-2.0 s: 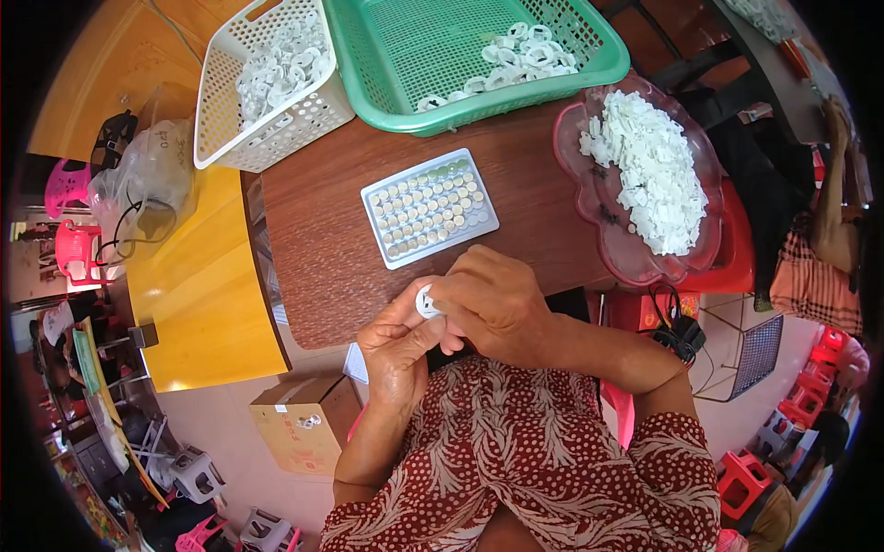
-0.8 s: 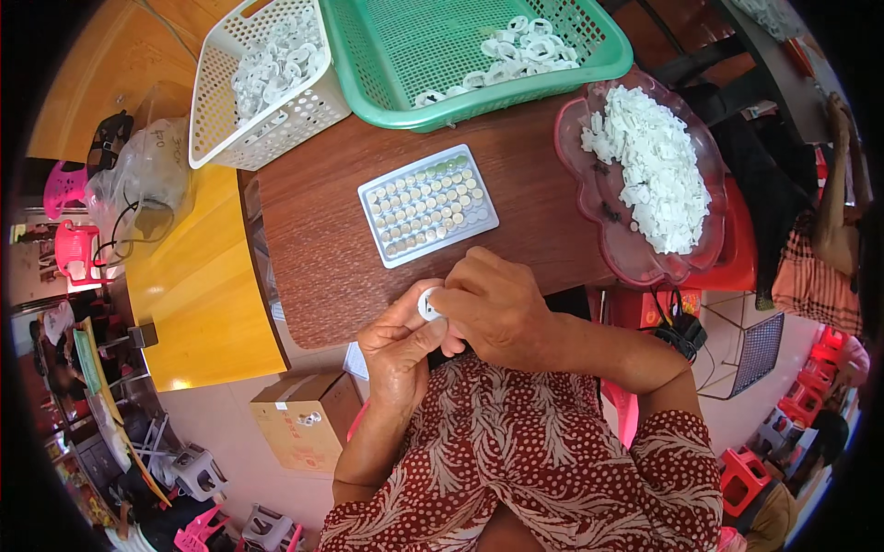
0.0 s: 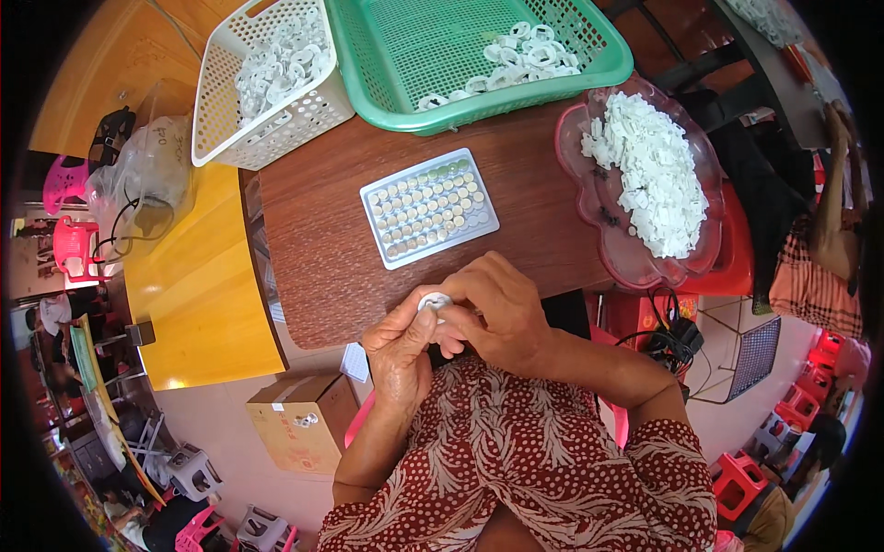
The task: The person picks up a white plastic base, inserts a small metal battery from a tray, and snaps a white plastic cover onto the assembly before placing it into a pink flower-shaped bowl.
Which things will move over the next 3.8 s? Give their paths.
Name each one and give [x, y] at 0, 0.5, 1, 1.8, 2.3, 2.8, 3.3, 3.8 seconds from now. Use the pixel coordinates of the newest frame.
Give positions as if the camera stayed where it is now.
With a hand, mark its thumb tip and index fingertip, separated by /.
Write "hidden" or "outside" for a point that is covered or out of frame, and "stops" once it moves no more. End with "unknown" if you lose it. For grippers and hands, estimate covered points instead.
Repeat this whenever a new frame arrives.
white plastic ring base: hidden hidden hidden hidden [454, 90] [403, 265] [416, 307] [414, 319]
left hand: [429, 307]/[442, 286] [421, 313]/[432, 294] [424, 303]/[429, 286] [276, 148]/[254, 111] [382, 222]/[366, 174] [403, 277]/[393, 234] [418, 307]/[416, 279] [415, 316]/[416, 298]
right hand: [448, 305]/[449, 288] [437, 319]/[443, 295] [436, 313]/[437, 289] [491, 76]/[487, 79] [470, 87]/[477, 81] [429, 266]/[435, 269] [438, 317]/[451, 319] [473, 264]/[476, 260]

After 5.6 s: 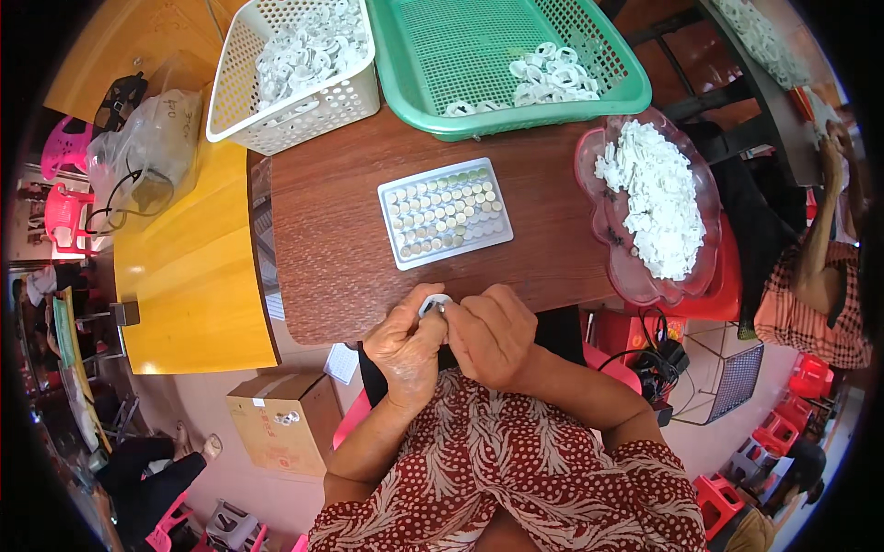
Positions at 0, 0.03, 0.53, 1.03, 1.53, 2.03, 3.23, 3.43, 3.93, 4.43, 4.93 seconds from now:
small metal button battery: [442, 309] [442, 309] [442, 310] [441, 310] [441, 309] [445, 306] [435, 292] [433, 293] [436, 297] [441, 301] hidden
small metal button battery: hidden hidden hidden hidden hidden hidden hidden [469, 236] [453, 282] [458, 292] [452, 304]
left hand: [432, 309]/[433, 284] [433, 309]/[432, 284] [432, 311]/[436, 286] [436, 313]/[440, 289] [425, 301]/[451, 290] [430, 302]/[453, 290] [416, 289]/[440, 276] [415, 291]/[440, 276] [417, 293]/[442, 279] [430, 305]/[443, 280] [444, 309]/[450, 282]
right hand: [458, 317]/[454, 304] [458, 318]/[454, 305] [458, 311]/[462, 303] [457, 305]/[459, 299] [449, 303]/[456, 292] [475, 282]/[476, 273] [466, 222]/[477, 223] [477, 233]/[483, 227] [459, 286]/[467, 280] [468, 294]/[472, 287] [461, 318]/[465, 299]

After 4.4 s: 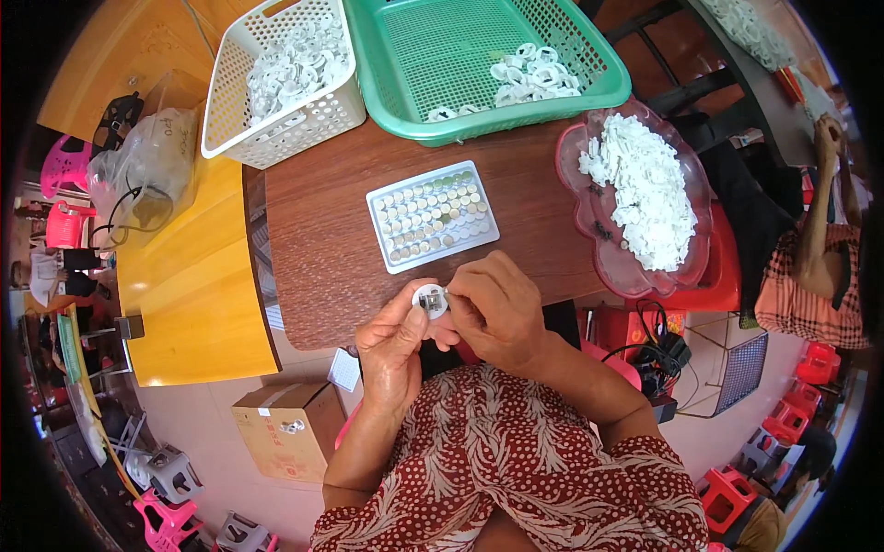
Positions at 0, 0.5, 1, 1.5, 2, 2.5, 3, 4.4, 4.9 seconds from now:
left hand: [420, 307]/[433, 283] [433, 311]/[439, 284] [432, 316]/[438, 289] [435, 325]/[435, 294] [432, 327]/[429, 296] [433, 325]/[431, 296] [434, 325]/[433, 294] [416, 313]/[432, 295] [412, 306]/[422, 295]
right hand: [456, 295]/[459, 287] [451, 319]/[453, 300] [450, 310]/[444, 295] [449, 314]/[453, 305] [443, 317]/[447, 308] [443, 317]/[447, 303] [436, 308]/[441, 296] [439, 305]/[440, 296] [468, 312]/[471, 300]

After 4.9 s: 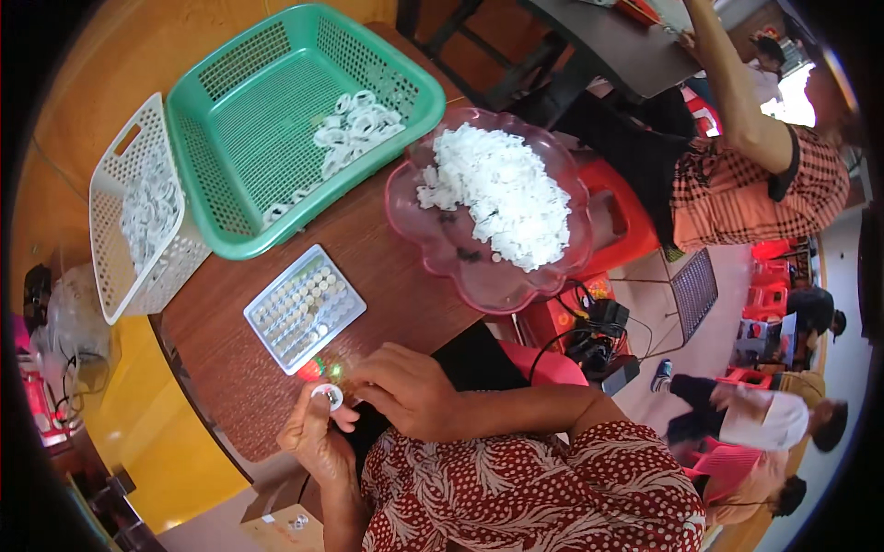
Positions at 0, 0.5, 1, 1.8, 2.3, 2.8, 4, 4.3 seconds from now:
white plastic ring base: [327, 397] [335, 391] [339, 387] [340, 372] [325, 382] [337, 383] stops
small white plastic cover: hidden hidden hidden [395, 331] [329, 382] [337, 384] [344, 385] [344, 383]
left hand: [318, 395]/[324, 380] [325, 390]/[331, 373] [332, 387]/[337, 370] [348, 384]/[333, 352] [338, 393]/[313, 363] [351, 397]/[331, 363] [357, 395]/[340, 363] [359, 395]/[344, 362]
right hand: [361, 387]/[357, 376] [508, 237]/[503, 226] [494, 241]/[485, 235] [404, 324]/[401, 319] [341, 381]/[335, 374] [348, 377]/[344, 370] [352, 380]/[346, 374] [352, 374]/[352, 370]

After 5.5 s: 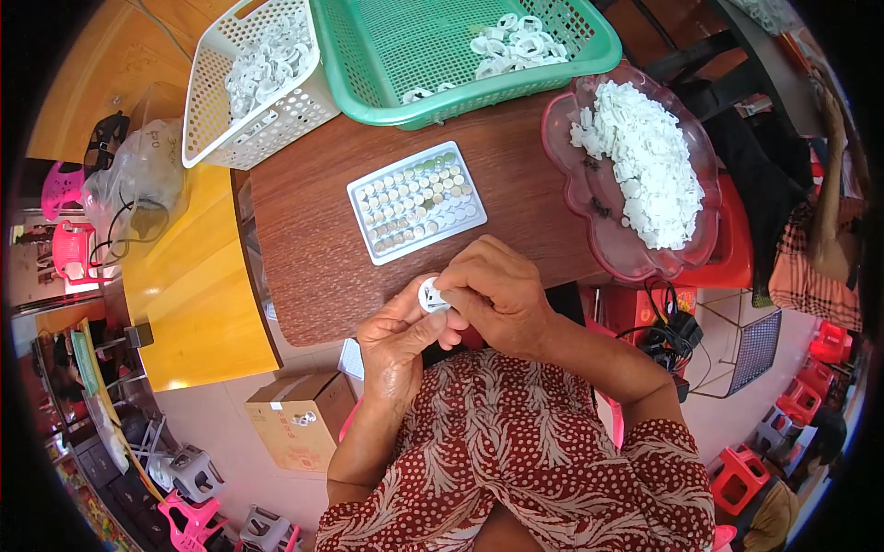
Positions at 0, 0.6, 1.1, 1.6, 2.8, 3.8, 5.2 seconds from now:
left hand: [443, 310]/[439, 275] [444, 314]/[442, 279] [449, 318]/[447, 283] [444, 313]/[446, 282] [413, 300]/[419, 279] [282, 210]/[265, 179] [436, 63]/[433, 52]
right hand: [451, 291]/[449, 284] [449, 292]/[449, 289] [452, 301]/[449, 293] [453, 298]/[453, 285] [445, 298]/[448, 287] [434, 98]/[439, 89] [469, 61]/[474, 61]

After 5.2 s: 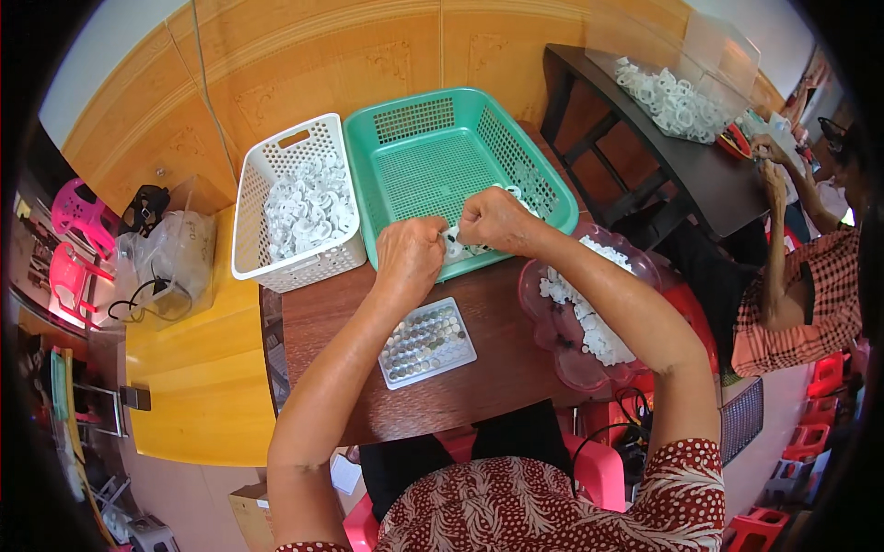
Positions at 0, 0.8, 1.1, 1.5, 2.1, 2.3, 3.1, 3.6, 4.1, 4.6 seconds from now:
white plastic ring base: [452, 240] [430, 313] [419, 380] [429, 398] [436, 421] [440, 429] [429, 423] [428, 415] [429, 413] [435, 418]
small metal button battery: hidden hidden hidden hidden hidden hidden hidden [436, 364] [435, 411] hidden
left hand: [444, 237]/[442, 226] [407, 314]/[408, 296] [393, 369]/[411, 357] [409, 402]/[428, 381] [409, 409]/[436, 403] [415, 419]/[441, 411] [406, 415]/[431, 412] [405, 410]/[427, 402] [412, 414]/[428, 400] [420, 421]/[434, 405]
right hand: [467, 233]/[471, 232] [442, 302]/[445, 303] [429, 365]/[433, 362] [438, 392]/[430, 383] [435, 409]/[438, 400] [440, 419]/[444, 409] [443, 361]/[446, 357] [444, 361]/[448, 360] [444, 417]/[443, 407] [450, 434]/[448, 415]

